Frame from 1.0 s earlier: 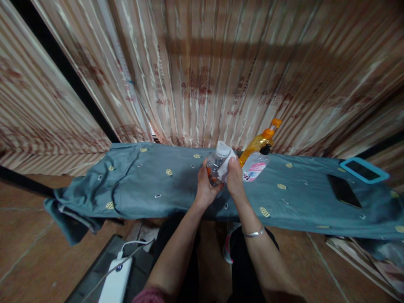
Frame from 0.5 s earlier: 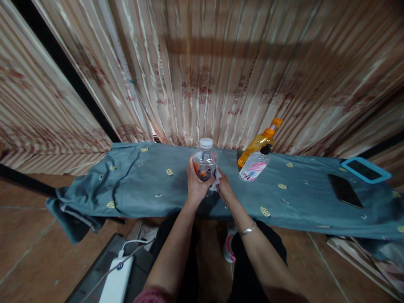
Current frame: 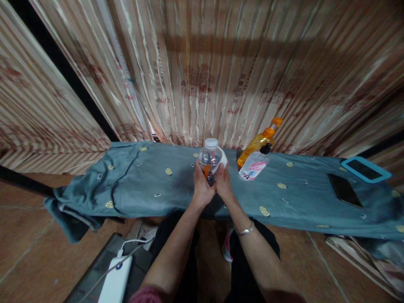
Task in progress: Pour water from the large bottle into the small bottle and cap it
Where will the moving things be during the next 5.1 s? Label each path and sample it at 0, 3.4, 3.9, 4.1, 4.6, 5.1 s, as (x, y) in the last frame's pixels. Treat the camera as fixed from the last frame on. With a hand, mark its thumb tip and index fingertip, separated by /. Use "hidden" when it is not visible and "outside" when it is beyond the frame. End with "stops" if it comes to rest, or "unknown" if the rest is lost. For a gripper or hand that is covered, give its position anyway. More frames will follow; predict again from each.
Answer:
clear plastic bottle with white cap and orange label: (210, 162) (170, 156) stops
white tissue: (222, 160) (192, 190) (264, 197) (269, 196) (202, 175) (226, 195)
left hand: (217, 179)/(199, 158) (182, 168)/(157, 157) (183, 169)/(158, 158) unknown
right hand: (218, 163)/(216, 157) (177, 214)/(174, 203) (258, 210)/(256, 202) (261, 207)/(262, 200) (190, 189)/(191, 180) (225, 212)/(222, 202)

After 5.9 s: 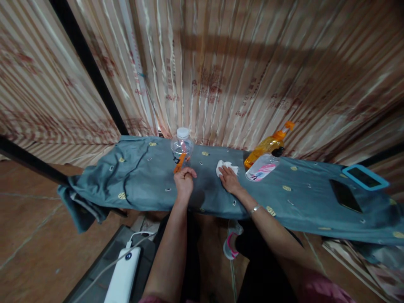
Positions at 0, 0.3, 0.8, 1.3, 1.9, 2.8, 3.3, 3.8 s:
white tissue: (225, 167) (206, 169) (261, 194) (235, 189) (217, 173) (213, 186) (215, 184) (223, 179)
left hand: (189, 175)/(195, 176) (191, 174)/(197, 175) (195, 176)/(200, 177) (202, 176)/(207, 177) (209, 174)/(215, 175) (199, 166)/(199, 157) (208, 167)/(208, 160) (206, 167)/(207, 160)
right hand: (214, 179)/(215, 171) (196, 182)/(196, 174) (256, 206)/(254, 197) (227, 202)/(226, 192) (210, 187)/(211, 178) (213, 183)/(213, 179) (211, 191)/(216, 178) (223, 183)/(224, 176)

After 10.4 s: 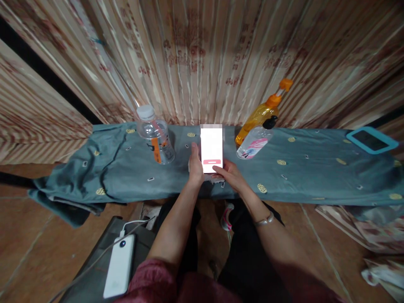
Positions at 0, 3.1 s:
black smartphone: (211, 149) (221, 156)
left hand: (193, 142)/(207, 144) (203, 147)/(217, 150)
right hand: (211, 164)/(209, 161) (228, 149)/(223, 151)

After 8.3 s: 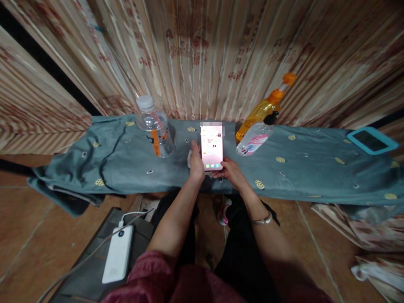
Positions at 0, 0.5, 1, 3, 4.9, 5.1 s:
black smartphone: (211, 146) (217, 149) (218, 150) (219, 151) (221, 153) (224, 155)
right hand: (215, 159)/(212, 160) (217, 152)/(216, 150) (216, 151)/(215, 149) unknown

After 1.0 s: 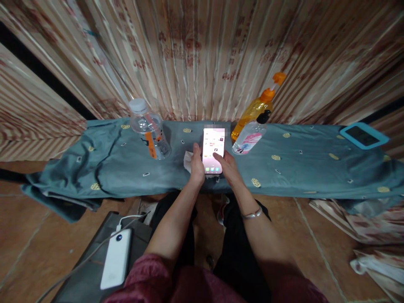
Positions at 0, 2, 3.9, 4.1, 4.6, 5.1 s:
black smartphone: (213, 150) (215, 152) (217, 153) (219, 155) (220, 156) (214, 152)

